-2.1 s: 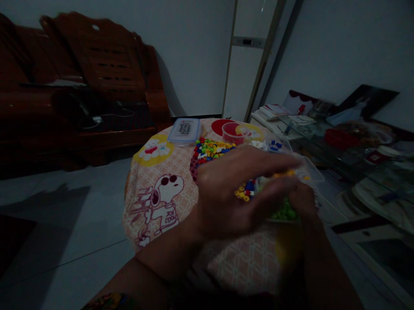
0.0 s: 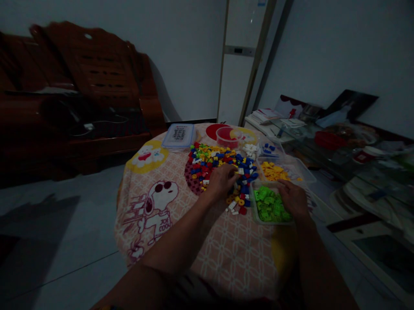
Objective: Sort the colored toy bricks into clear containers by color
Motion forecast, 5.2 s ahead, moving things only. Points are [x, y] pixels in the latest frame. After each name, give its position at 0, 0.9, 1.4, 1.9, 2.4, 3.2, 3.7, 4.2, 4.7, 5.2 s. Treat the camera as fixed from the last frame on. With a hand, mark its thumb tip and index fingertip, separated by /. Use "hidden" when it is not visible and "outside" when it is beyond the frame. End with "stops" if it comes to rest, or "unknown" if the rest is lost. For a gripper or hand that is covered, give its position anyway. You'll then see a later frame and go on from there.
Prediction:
left hand: [238, 177]/[238, 173] [243, 180]/[246, 178] [247, 183]/[253, 177] [217, 173]/[221, 171] [218, 172]/[217, 174] [229, 171]/[227, 172] [267, 198]/[266, 192] [219, 167]/[216, 168] [219, 167]/[217, 168] [235, 170]/[234, 172]

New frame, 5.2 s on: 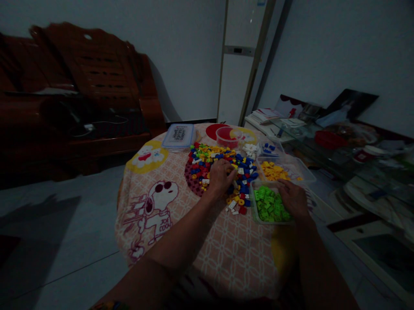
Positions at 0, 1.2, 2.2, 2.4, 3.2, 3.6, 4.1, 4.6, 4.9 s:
green toy brick: hidden hidden [221, 168] [243, 174] hidden hidden hidden hidden hidden
yellow toy brick: hidden hidden hidden hidden hidden [230, 165] [241, 163] hidden hidden
left hand: [235, 170]/[234, 172] [217, 167]/[220, 166] [224, 168]/[222, 168] [241, 177]/[239, 177] [228, 169]/[234, 163] [228, 169]/[228, 166] [239, 168]/[236, 165] [265, 169]/[269, 157] [238, 171]/[239, 168]

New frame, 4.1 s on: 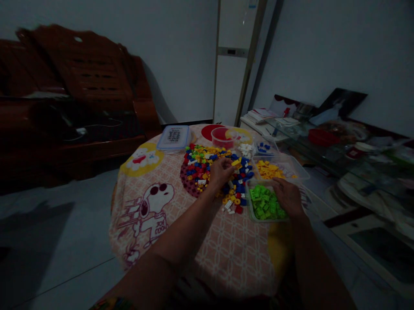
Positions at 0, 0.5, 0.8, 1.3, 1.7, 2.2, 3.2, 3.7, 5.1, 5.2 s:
yellow toy brick: hidden hidden hidden hidden hidden hidden [225, 171] [245, 177] hidden hidden
left hand: [235, 168]/[232, 165] [260, 168]/[264, 156] [234, 171]/[235, 168] [219, 163]/[222, 162] [227, 172]/[231, 174] [248, 168]/[249, 166] [225, 169]/[226, 170] [247, 171]/[244, 173] [223, 179]/[223, 176] [223, 177]/[225, 173]

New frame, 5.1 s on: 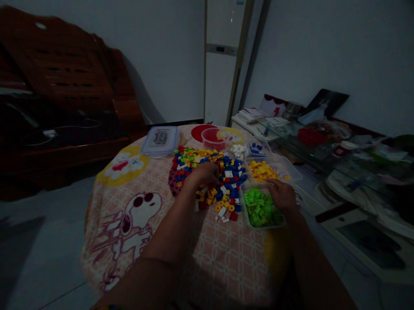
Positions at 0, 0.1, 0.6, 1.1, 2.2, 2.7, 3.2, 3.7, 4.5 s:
yellow toy brick: hidden hidden hidden hidden [210, 170] [256, 162] [274, 167] stops
left hand: [216, 184]/[216, 180] [215, 181]/[217, 177] [230, 177]/[232, 177] [224, 165]/[227, 161] [207, 171]/[211, 171] [249, 169]/[250, 159] [218, 174]/[219, 175] stops

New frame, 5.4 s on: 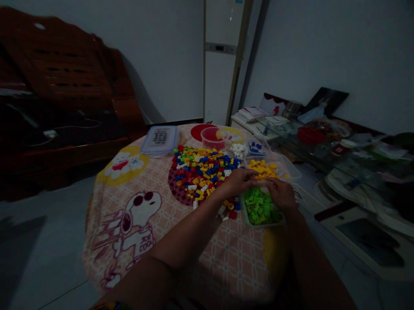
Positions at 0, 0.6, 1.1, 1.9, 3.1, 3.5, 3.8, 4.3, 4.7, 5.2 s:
left hand: [252, 182]/[257, 176] [202, 184]/[206, 180] [204, 180]/[209, 178] [225, 165]/[229, 158] [213, 180]/[214, 180] [247, 176]/[251, 161] [219, 168]/[220, 165] [212, 193]/[219, 181] [207, 180]/[211, 178] [211, 179]/[213, 178]

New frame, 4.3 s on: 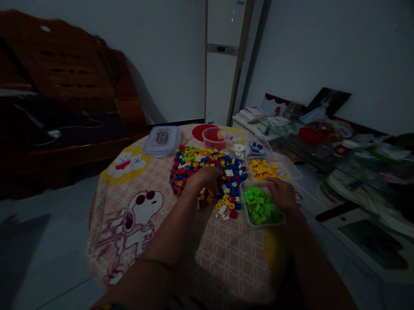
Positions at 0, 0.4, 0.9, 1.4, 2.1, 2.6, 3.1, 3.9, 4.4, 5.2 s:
left hand: [213, 193]/[220, 181] [208, 180]/[212, 178] [212, 179]/[215, 178] [246, 170]/[247, 159] [211, 195]/[223, 175] [204, 184]/[208, 178] [207, 184]/[210, 184] [207, 182]/[211, 181] [217, 171]/[217, 174] [209, 167]/[210, 166]

